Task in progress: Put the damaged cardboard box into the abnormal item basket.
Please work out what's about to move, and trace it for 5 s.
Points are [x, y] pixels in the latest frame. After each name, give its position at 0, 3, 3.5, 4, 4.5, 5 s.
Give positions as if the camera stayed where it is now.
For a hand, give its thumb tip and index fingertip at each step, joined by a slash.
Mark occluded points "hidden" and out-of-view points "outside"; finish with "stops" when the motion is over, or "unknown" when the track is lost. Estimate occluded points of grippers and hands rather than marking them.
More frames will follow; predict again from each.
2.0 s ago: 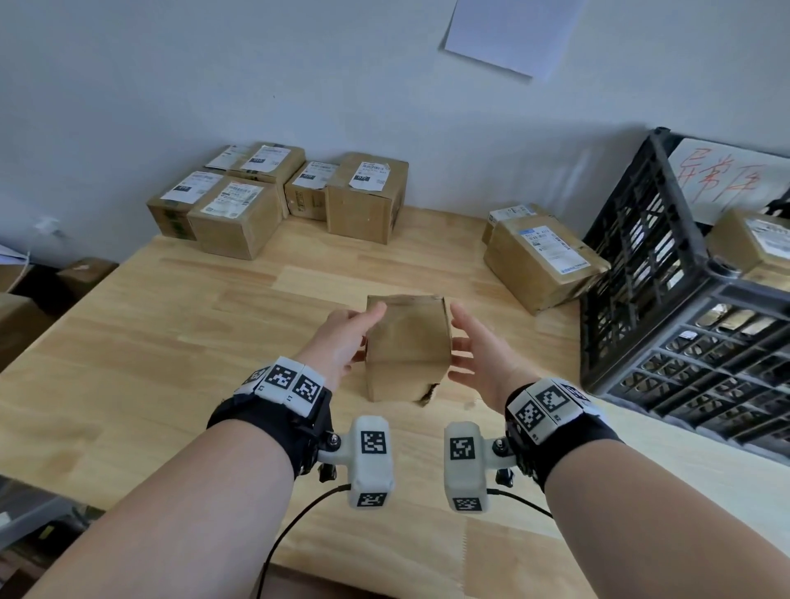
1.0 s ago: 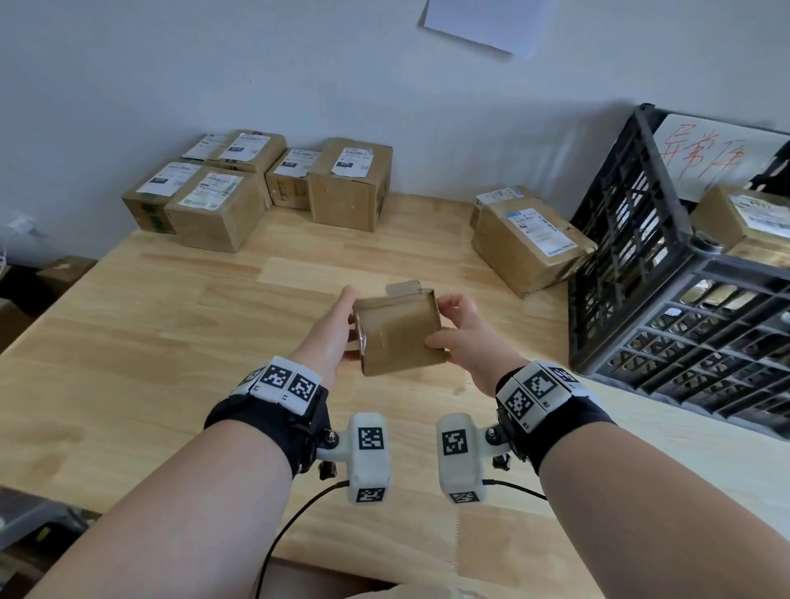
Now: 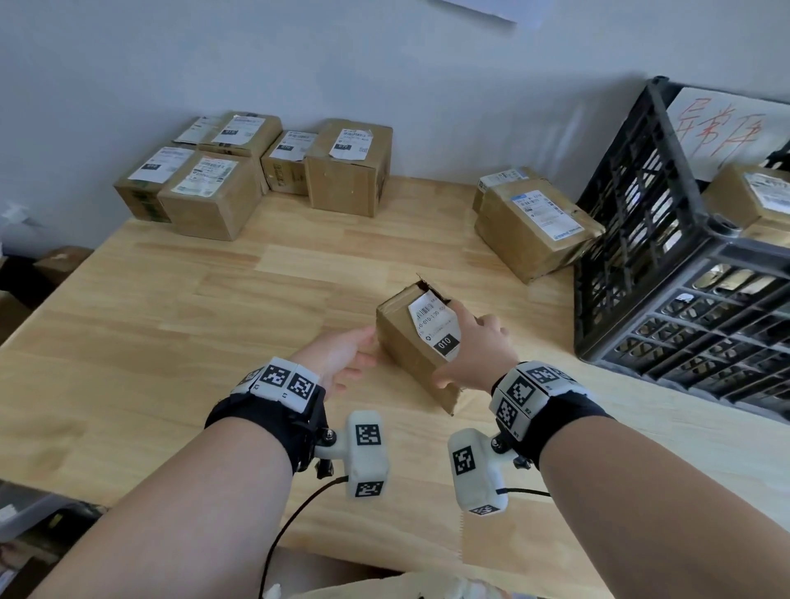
torn cardboard box with 010 label: [422, 341] [675, 267] [702, 267] hidden hidden hidden
dented cardboard box with blue-white label and pink print: [536, 227] [536, 227] [536, 227] [536, 227] [517, 222] [447, 218]
left hand: [373, 325]/[376, 344] [696, 195]/[679, 168] [597, 180]/[593, 179] [464, 222]/[457, 227] [447, 259]/[444, 262] [436, 209]/[428, 212]
right hand: [438, 380]/[453, 300] [694, 209]/[678, 225] [713, 135]/[694, 145] [556, 178]/[555, 184] [523, 234]/[569, 208] [473, 222]/[476, 234]

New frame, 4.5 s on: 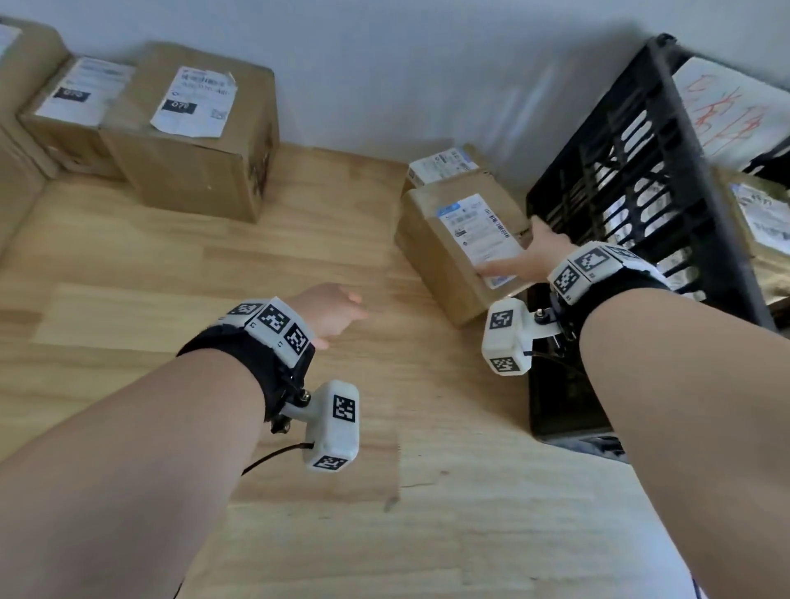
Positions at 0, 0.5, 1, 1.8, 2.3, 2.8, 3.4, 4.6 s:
dented cardboard box with blue-white label and pink print: [464, 245] [366, 245] [369, 332] [398, 431] [437, 442] [434, 452] [441, 459] [466, 420]
left hand: [367, 311]/[363, 306] [346, 240]/[336, 233] [341, 365]/[327, 349] [379, 506]/[355, 517] [424, 465]/[373, 457] [422, 516]/[373, 493] [428, 516]/[372, 489] [488, 521]/[458, 437]
right hand: [474, 271]/[532, 224] [404, 253]/[409, 264] [421, 355]/[421, 371] [478, 456]/[462, 467] [554, 446]/[493, 407] [507, 499]/[489, 472] [566, 519]/[496, 441] [532, 456]/[499, 460]

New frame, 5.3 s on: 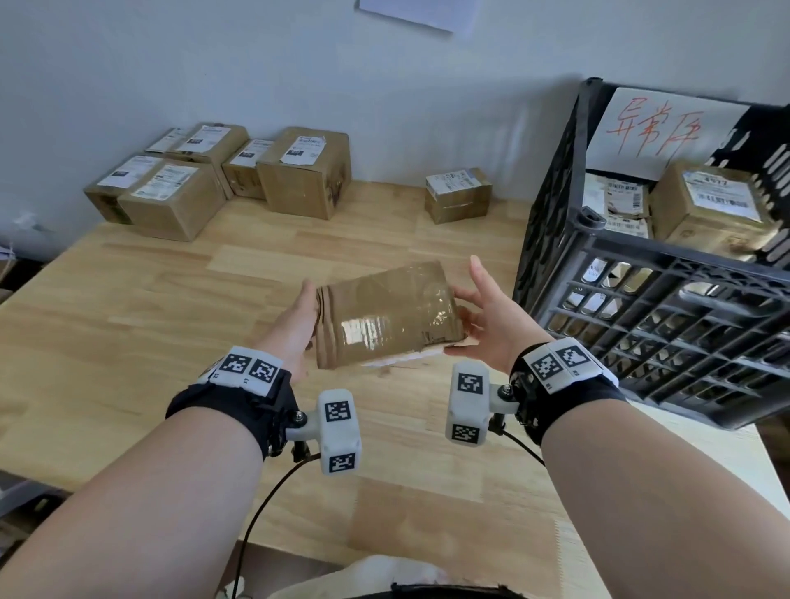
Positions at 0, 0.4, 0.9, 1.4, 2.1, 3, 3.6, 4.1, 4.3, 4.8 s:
dented cardboard box with blue-white label and pink print: [388, 315] [395, 313] [394, 310] [394, 317] [383, 346] [381, 340] [385, 353] [383, 355] [384, 354] [386, 341]
left hand: [328, 283]/[320, 300] [323, 254]/[342, 299] [324, 243]/[344, 270] [381, 282]/[337, 273] [370, 328]/[318, 309] [332, 286]/[320, 301] [354, 359]/[321, 319] [362, 359]/[336, 338] [361, 356]/[334, 336] [361, 295]/[343, 306]
right hand: [464, 261]/[440, 297] [467, 263]/[449, 294] [474, 255]/[452, 285] [415, 304]/[461, 281] [381, 330]/[443, 300] [397, 305]/[432, 300] [408, 363]/[437, 318] [398, 357]/[428, 340] [400, 358]/[424, 342] [407, 304]/[443, 318]

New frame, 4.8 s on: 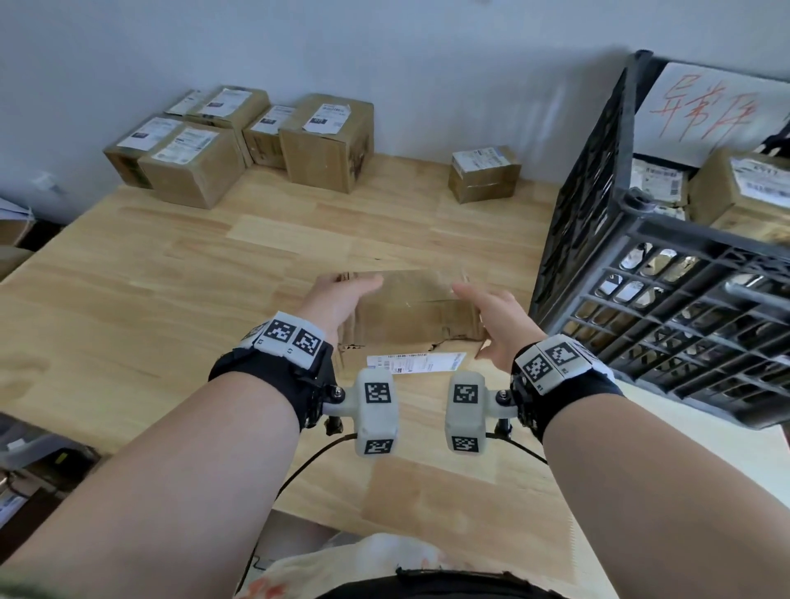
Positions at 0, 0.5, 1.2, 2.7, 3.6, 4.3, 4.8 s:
dented cardboard box with blue-white label and pink print: [410, 319] [408, 322] [406, 319] [368, 301] [255, 277] [242, 281] [237, 271]
left hand: [388, 270]/[367, 281] [388, 304]/[355, 302] [370, 268]/[348, 283] [319, 300]/[291, 274] [243, 255]/[247, 263] [227, 242]/[255, 288] [157, 178]/[217, 223]
right hand: [435, 282]/[468, 299] [427, 305]/[457, 297] [433, 306]/[459, 287] [416, 278]/[436, 277] [248, 252]/[285, 252] [246, 233]/[282, 290] [282, 207]/[299, 236]

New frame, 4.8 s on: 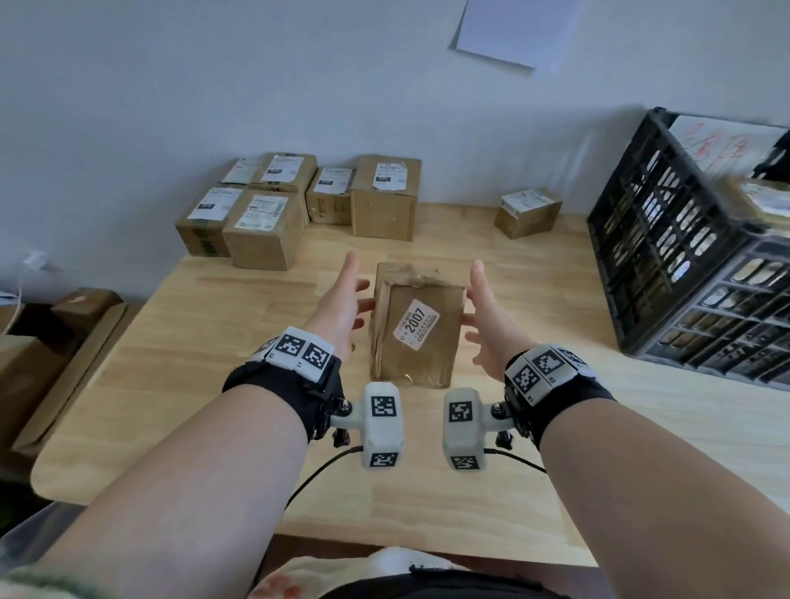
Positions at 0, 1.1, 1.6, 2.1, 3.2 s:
dented cardboard box with blue-white label and pink print: [417, 326] [399, 334] [365, 334] [415, 333] outside
left hand: [351, 249]/[374, 284] [385, 320]/[364, 306] [308, 294]/[304, 326] [411, 318]/[398, 308] outside
right hand: [480, 263]/[457, 287] [406, 301]/[426, 301] [412, 345]/[423, 343] [454, 354]/[469, 328] outside

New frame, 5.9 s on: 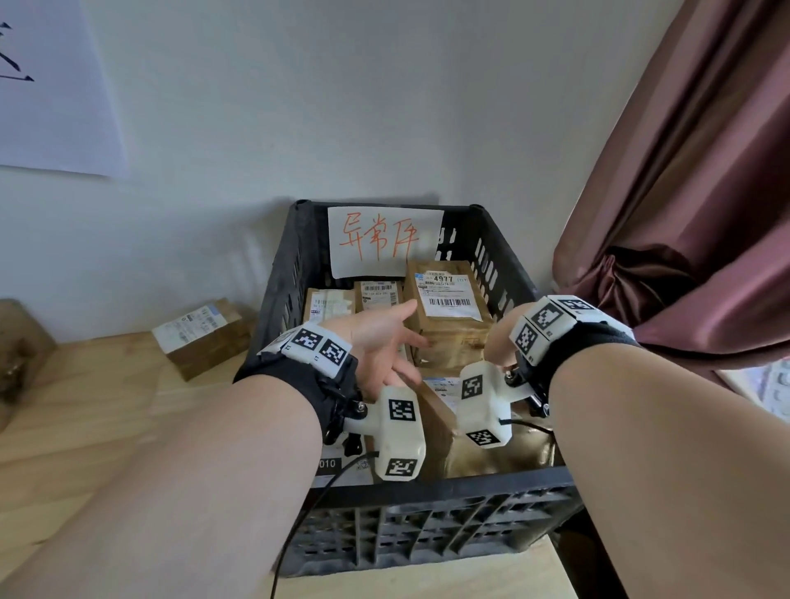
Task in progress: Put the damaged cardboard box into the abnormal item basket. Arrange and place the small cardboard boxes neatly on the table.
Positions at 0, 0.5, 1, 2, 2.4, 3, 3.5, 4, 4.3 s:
dented cardboard box with blue-white label and pink print: hidden hidden [432, 432] hidden hidden hidden hidden [425, 411] [425, 411]
small taped cardboard box with white label: [202, 338] [202, 338] [202, 338] [202, 338] [202, 338] [200, 340] [115, 428] outside [62, 583]
left hand: [414, 303]/[419, 348] [381, 291]/[395, 331] [301, 270]/[325, 304] [73, 322]/[79, 333] unknown

